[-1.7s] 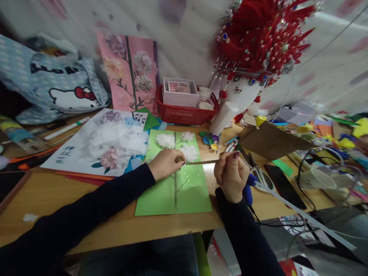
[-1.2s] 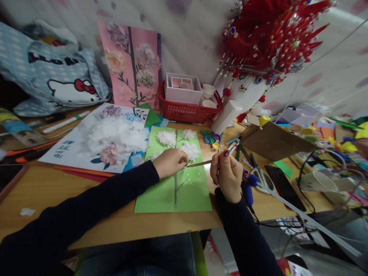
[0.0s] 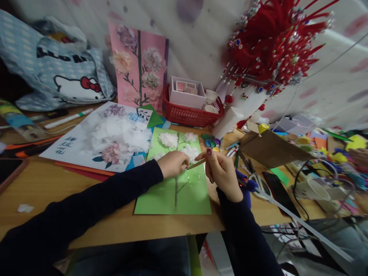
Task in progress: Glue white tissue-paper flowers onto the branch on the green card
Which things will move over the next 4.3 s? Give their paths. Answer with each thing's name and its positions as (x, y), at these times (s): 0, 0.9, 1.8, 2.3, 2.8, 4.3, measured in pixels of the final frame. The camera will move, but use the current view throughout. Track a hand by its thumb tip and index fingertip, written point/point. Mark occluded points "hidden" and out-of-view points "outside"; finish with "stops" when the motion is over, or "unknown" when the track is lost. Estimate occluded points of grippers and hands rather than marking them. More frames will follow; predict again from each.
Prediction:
thin wooden stick: (204, 160) (210, 164) (219, 161) (221, 163) (228, 183) (198, 165)
small white tissue piece: hidden hidden hidden hidden (175, 182) (169, 168)
left hand: (184, 166)/(187, 169) (185, 162)/(187, 166) (121, 128)/(126, 124) (129, 126)/(131, 128) (182, 176)/(183, 178) (165, 164)/(169, 166)
right hand: (208, 150)/(198, 163) (224, 156)/(206, 164) (223, 164)/(213, 160) (229, 165)/(213, 163) (244, 181)/(217, 183) (200, 158)/(195, 165)

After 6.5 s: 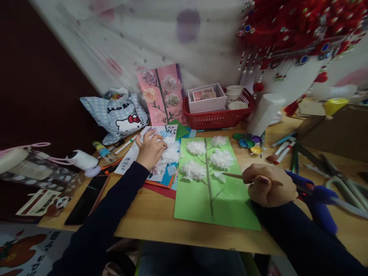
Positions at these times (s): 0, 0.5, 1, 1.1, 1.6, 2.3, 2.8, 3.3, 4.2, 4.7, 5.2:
thin wooden stick: (251, 179) (251, 185) (248, 187) (248, 187) (232, 180) (227, 177) (245, 176) (247, 179) (251, 184) (253, 187) (244, 182)
small white tissue piece: hidden (208, 183) (217, 184) (218, 183) (219, 176) (221, 174) (221, 174) (221, 174) (221, 174) hidden hidden
small white tissue piece: hidden hidden hidden hidden hidden hidden hidden hidden (199, 170) (223, 183) (223, 179)
left hand: (163, 146)/(166, 149) (204, 180)/(204, 182) (214, 183)/(214, 185) (213, 180)/(214, 182) (215, 174)/(217, 175) (210, 186)/(213, 176) (209, 181)/(213, 171) (157, 158)/(161, 154) (196, 166)/(197, 168) (225, 178)/(227, 178) (226, 178)/(226, 179)
right hand: (258, 176)/(243, 183) (258, 176)/(243, 186) (262, 180)/(245, 188) (261, 180)/(245, 188) (235, 175)/(229, 182) (224, 174)/(224, 181) (260, 171)/(242, 177) (258, 178)/(244, 181) unknown

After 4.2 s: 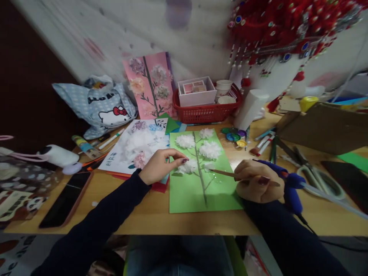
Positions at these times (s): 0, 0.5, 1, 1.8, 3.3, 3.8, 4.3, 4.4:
thin wooden stick: (236, 174) (238, 177) (230, 173) (218, 171) hidden (229, 171) (227, 166) (226, 166)
small white tissue piece: (189, 163) (211, 175) (211, 171) (209, 167) stops
left hand: (186, 159)/(186, 161) (214, 170)/(215, 170) (214, 170)/(214, 171) (198, 173)/(198, 174) (165, 167)/(164, 171) (162, 169)/(161, 167) stops

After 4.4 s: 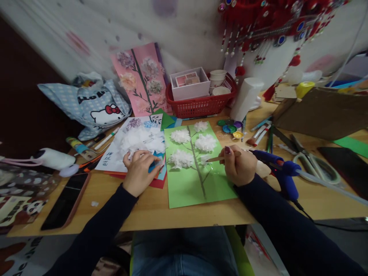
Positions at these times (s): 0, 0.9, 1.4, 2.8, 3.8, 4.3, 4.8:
thin wooden stick: (221, 158) (229, 156) (235, 163) (224, 164) hidden hidden (250, 170)
small white tissue piece: (161, 162) (206, 171) (208, 167) (205, 160) stops
left hand: (160, 163)/(159, 164) (205, 169)/(206, 172) (208, 161)/(209, 163) (191, 169)/(196, 169) (188, 171)/(195, 170) (119, 158)/(125, 155) (145, 143)/(147, 145)
right hand: (227, 149)/(220, 157) (235, 147)/(225, 155) (239, 155)/(227, 163) (229, 158)/(221, 166) unknown

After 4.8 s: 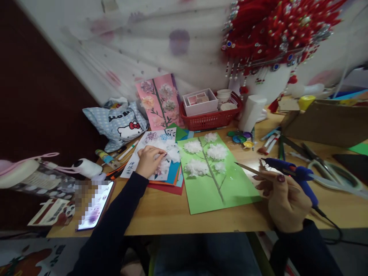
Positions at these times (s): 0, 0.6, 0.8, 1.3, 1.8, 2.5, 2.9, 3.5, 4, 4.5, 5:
thin wooden stick: (265, 176) (262, 185) (261, 189) (257, 183) (250, 182) (246, 182) (256, 182) (247, 182) (242, 179) (254, 179) (243, 177)
small white tissue piece: hidden (221, 178) (225, 176) (225, 172) (224, 171) (225, 168) (223, 168) (220, 166) stops
left hand: (164, 153)/(166, 155) (221, 173)/(222, 174) (224, 169)/(226, 170) (225, 166)/(225, 168) (224, 167)/(225, 169) (223, 168)/(225, 169) (220, 169)/(223, 170) (215, 172)/(217, 164) (215, 175)/(216, 167) stops

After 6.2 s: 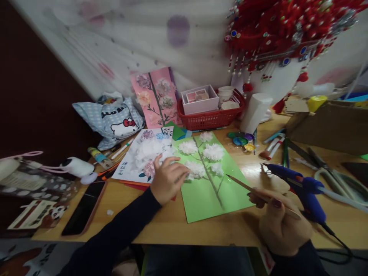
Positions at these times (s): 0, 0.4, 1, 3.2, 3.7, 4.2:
thin wooden stick: hidden (263, 194) (254, 188) hidden hidden (268, 204)
green card with branch and white flowers: (210, 172) (210, 172) (210, 172) (205, 178) (206, 182) (206, 182)
left hand: (186, 171)/(189, 173) (177, 154)/(176, 156) (211, 177)/(208, 178) (200, 188)/(206, 182) (180, 148)/(183, 142) (178, 140)/(182, 133)

